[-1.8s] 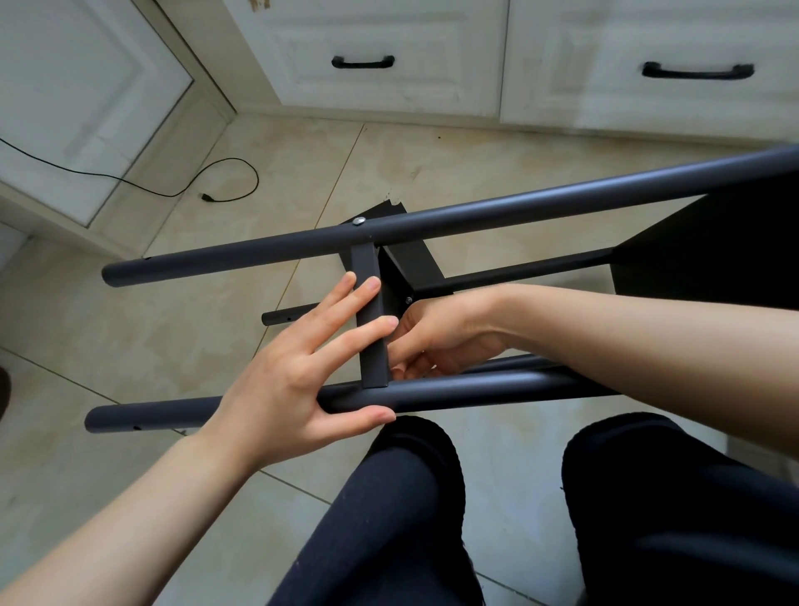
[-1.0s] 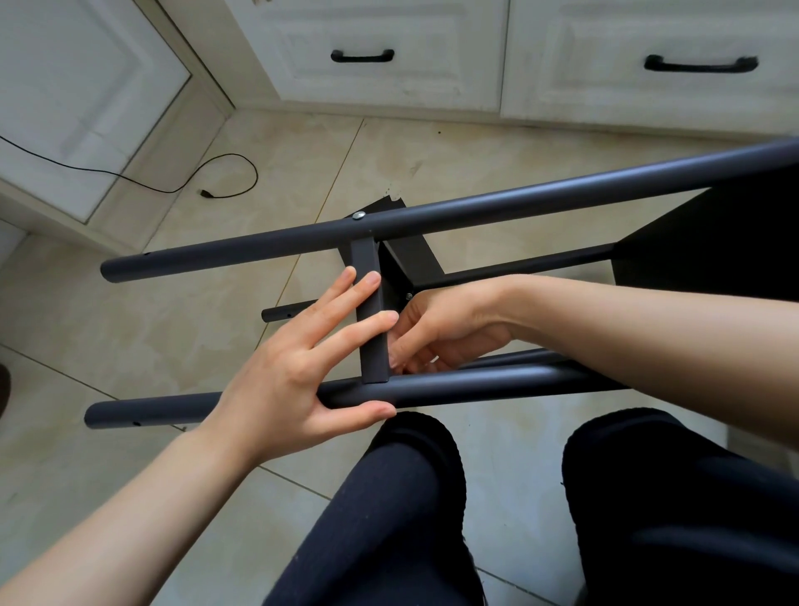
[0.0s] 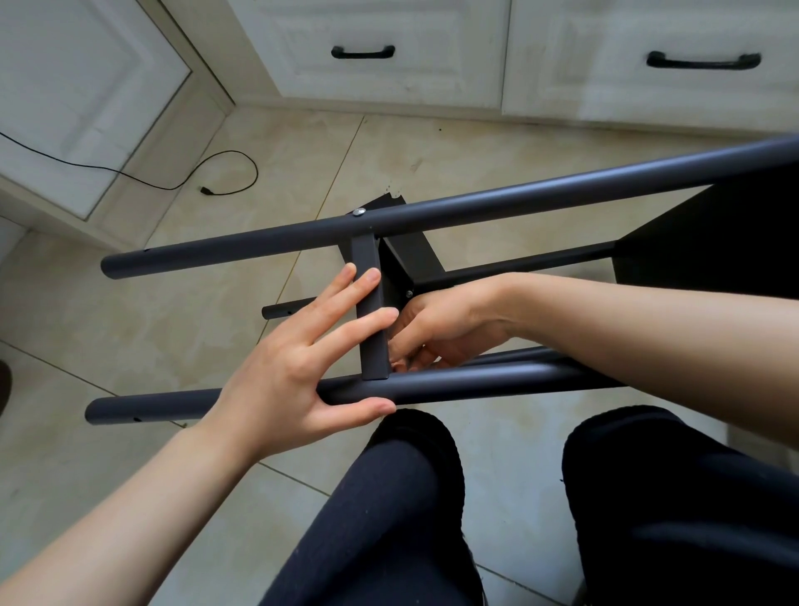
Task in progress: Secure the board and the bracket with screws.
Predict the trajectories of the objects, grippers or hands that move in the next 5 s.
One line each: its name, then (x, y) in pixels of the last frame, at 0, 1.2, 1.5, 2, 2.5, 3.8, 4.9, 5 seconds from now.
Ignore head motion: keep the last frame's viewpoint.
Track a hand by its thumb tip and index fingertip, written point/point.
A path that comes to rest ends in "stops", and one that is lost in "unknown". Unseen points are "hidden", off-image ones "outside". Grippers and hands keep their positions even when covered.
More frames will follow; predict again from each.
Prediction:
black shelf rack with four poles: (399, 300) (402, 284) (402, 282) (408, 276) (404, 238) (582, 157) (600, 165) (613, 165)
left hand: (393, 394)/(389, 306) (293, 428)/(298, 417) (272, 395)/(281, 383) (271, 358)/(263, 347) (227, 195)/(210, 181) unknown
right hand: (386, 363)/(388, 369) (431, 382)/(426, 380) (430, 379)/(423, 378) (435, 335)/(426, 338) (474, 238)/(453, 224) outside outside outside

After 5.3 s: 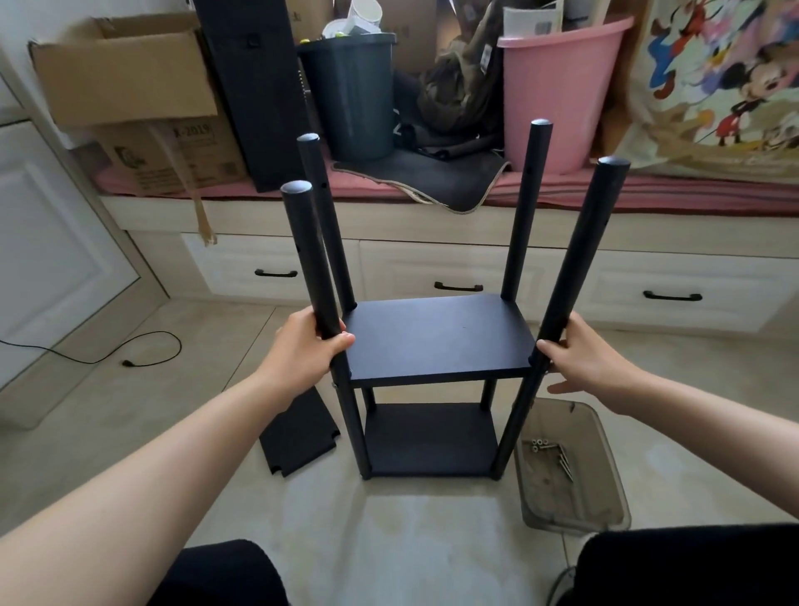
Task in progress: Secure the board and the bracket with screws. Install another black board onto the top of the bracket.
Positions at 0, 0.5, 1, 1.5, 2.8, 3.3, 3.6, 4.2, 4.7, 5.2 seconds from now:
black board with notched corners: (297, 429) (297, 429) (297, 429) (297, 429) (275, 415) (246, 398) (208, 382) (197, 379) (353, 338) (417, 207)
left hand: (351, 332)/(343, 333) (337, 355)/(332, 336) (162, 414)/(168, 412) (243, 468)/(246, 463) (246, 438)/(254, 440) (224, 418)/(229, 412) (176, 398)/(193, 391) (27, 363)/(94, 375) (119, 316)/(182, 348) (170, 182)/(203, 211)
right hand: (540, 340)/(542, 326) (545, 370)/(541, 378) (324, 439)/(328, 448) (319, 458)/(327, 453) (299, 443)/(301, 443) (260, 426)/(275, 418) (238, 407)/(240, 397) (292, 385)/(290, 382) (562, 329)/(488, 310) (636, 144)/(567, 183)

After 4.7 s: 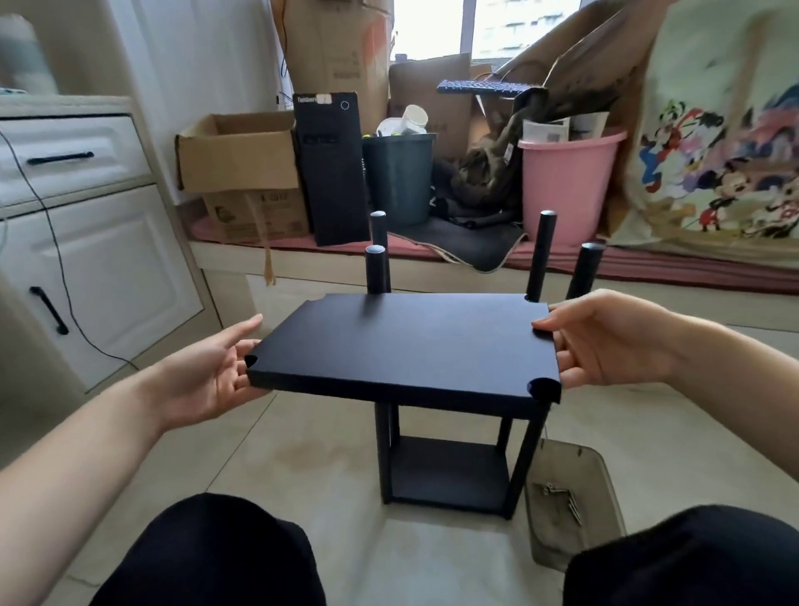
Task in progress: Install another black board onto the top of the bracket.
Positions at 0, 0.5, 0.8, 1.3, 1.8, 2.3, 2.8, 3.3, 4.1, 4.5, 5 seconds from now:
black board with notched corners: (409, 346) (454, 267) (471, 215) (463, 215) (466, 234) (468, 237) (475, 235) (471, 241) (469, 243) (469, 244) (469, 234)
left hand: (266, 320)/(288, 348) (327, 245)/(328, 260) (362, 190)/(358, 202) (376, 185)/(372, 192) (383, 206)/(379, 217) (382, 213)/(379, 229) (387, 213)/(381, 232) (385, 222)/(381, 243) (383, 220)/(379, 238) (383, 219)/(382, 236) (384, 213)/(382, 231)
right hand: (539, 337)/(499, 332) (586, 239)/(553, 257) (585, 186)/(581, 208) (555, 202)/(553, 215) (552, 217)/(550, 229) (550, 216)/(550, 227) (557, 206)/(562, 219) (554, 211)/(558, 226) (553, 217)/(553, 229) (555, 215)/(555, 228) (554, 205)/(557, 220)

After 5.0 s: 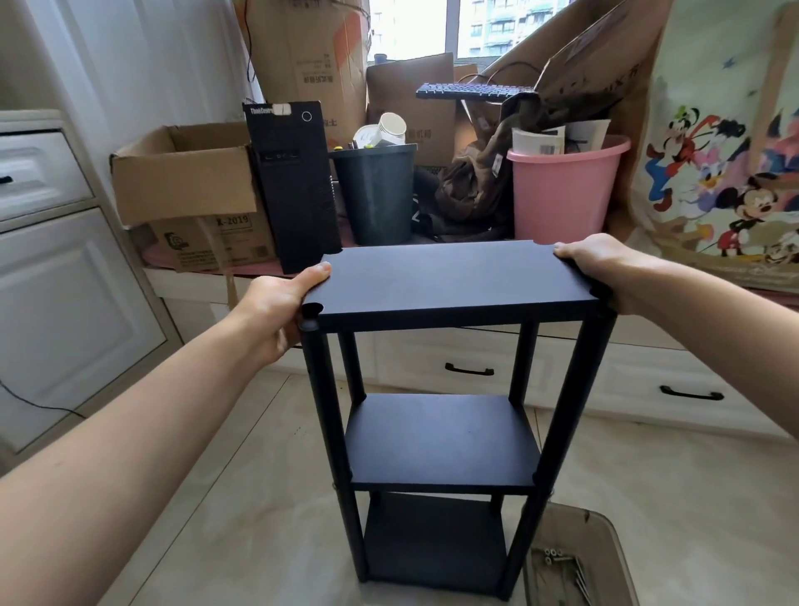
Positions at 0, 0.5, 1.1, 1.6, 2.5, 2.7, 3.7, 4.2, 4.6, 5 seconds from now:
black shelf rack with four poles: (441, 441) (441, 441) (441, 441) (441, 441) (441, 441) (441, 441) (441, 441) (438, 452) (409, 449) (420, 464)
black board with notched corners: (447, 281) (447, 295) (450, 298) (448, 313) (444, 322) (443, 323) (440, 333) (436, 335) (407, 327) (412, 327)
left hand: (332, 266)/(332, 288) (332, 281)/(336, 310) (330, 282)/(336, 308) (335, 300)/(340, 327) (334, 302)/(342, 327) (335, 312)/(342, 334) (336, 314)/(346, 333) (343, 331)/(355, 335) (339, 341)/(334, 351) (387, 364)/(393, 353)
right hand: (551, 247)/(556, 269) (551, 265)/(556, 287) (552, 267)/(558, 292) (548, 277)/(546, 299) (542, 287)/(542, 308) (542, 289)/(544, 316) (540, 289)/(541, 325) (565, 306)/(563, 320) (585, 334)/(575, 333) (437, 420)/(455, 367)

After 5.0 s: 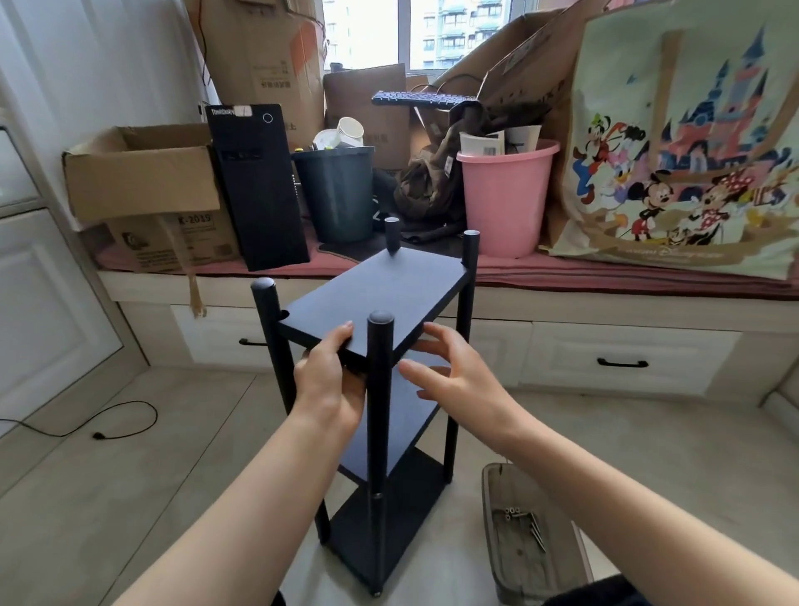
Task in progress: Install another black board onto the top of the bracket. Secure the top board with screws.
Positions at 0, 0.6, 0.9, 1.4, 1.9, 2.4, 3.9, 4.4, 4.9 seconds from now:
black shelf rack with four poles: (387, 419) (405, 441) (428, 448) (440, 444) (440, 451) (441, 450) (444, 439) (445, 441) (440, 448)
black board with notched corners: (375, 295) (396, 300) (418, 306) (423, 308) (428, 312) (432, 318) (441, 326) (440, 326) (428, 319)
left hand: (354, 325)/(359, 320) (409, 334)/(405, 327) (446, 340)/(446, 332) (456, 342)/(456, 334) (454, 344)/(449, 336) (453, 345)/(453, 350) (453, 347)/(465, 357) (455, 349)/(461, 357) (454, 349)/(454, 346)
right hand: (397, 363)/(412, 324) (449, 365)/(438, 313) (489, 365)/(478, 322) (515, 369)/(503, 349) (516, 536)/(523, 547) outside (520, 602)/(512, 592) (502, 580)/(489, 574) (482, 508)/(475, 509)

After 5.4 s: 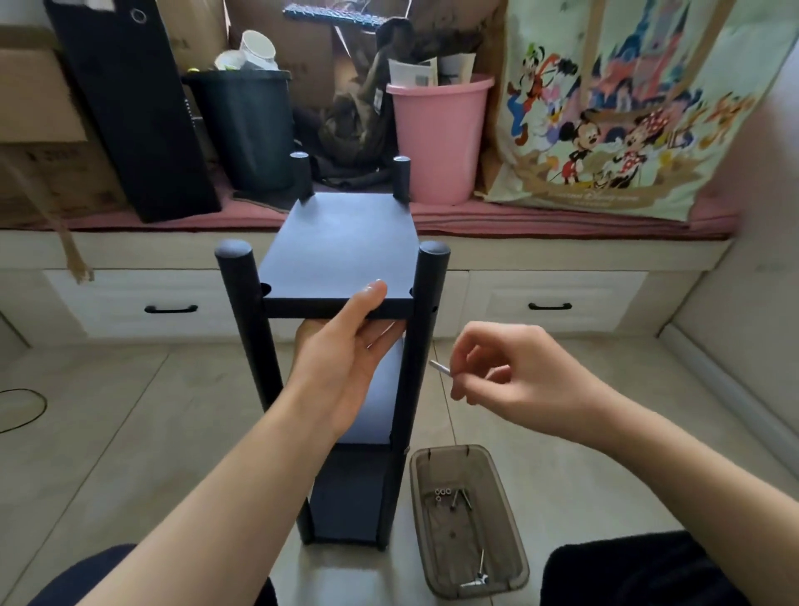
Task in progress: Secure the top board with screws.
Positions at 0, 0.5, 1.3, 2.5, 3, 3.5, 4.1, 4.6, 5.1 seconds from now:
black shelf rack with four poles: (372, 406) (377, 404) (379, 404) (376, 405) (379, 404) (379, 403) (353, 391) (340, 387) (327, 382)
black board with notched corners: (346, 247) (347, 246) (347, 245) (344, 245) (346, 244) (345, 245) (335, 240) (324, 238) (321, 233)
silver screw: (442, 369) (452, 318) (445, 314) (436, 309) (434, 306) hidden hidden hidden (369, 309)
left hand: (385, 291)/(384, 281) (383, 284)/(384, 276) (380, 283)/(381, 276) (373, 280)/(382, 280) (371, 280)/(378, 277) (370, 279)/(373, 268) (348, 273)/(359, 268) (329, 269)/(344, 277) (356, 290)/(326, 256)
right hand: (459, 381)/(459, 381) (468, 337)/(474, 333) (459, 320)/(464, 324) (439, 311)/(449, 313) (433, 311)/(440, 314) (426, 302)/(425, 269) (402, 303)/(389, 262) (378, 303)/(368, 264) (370, 303)/(358, 258)

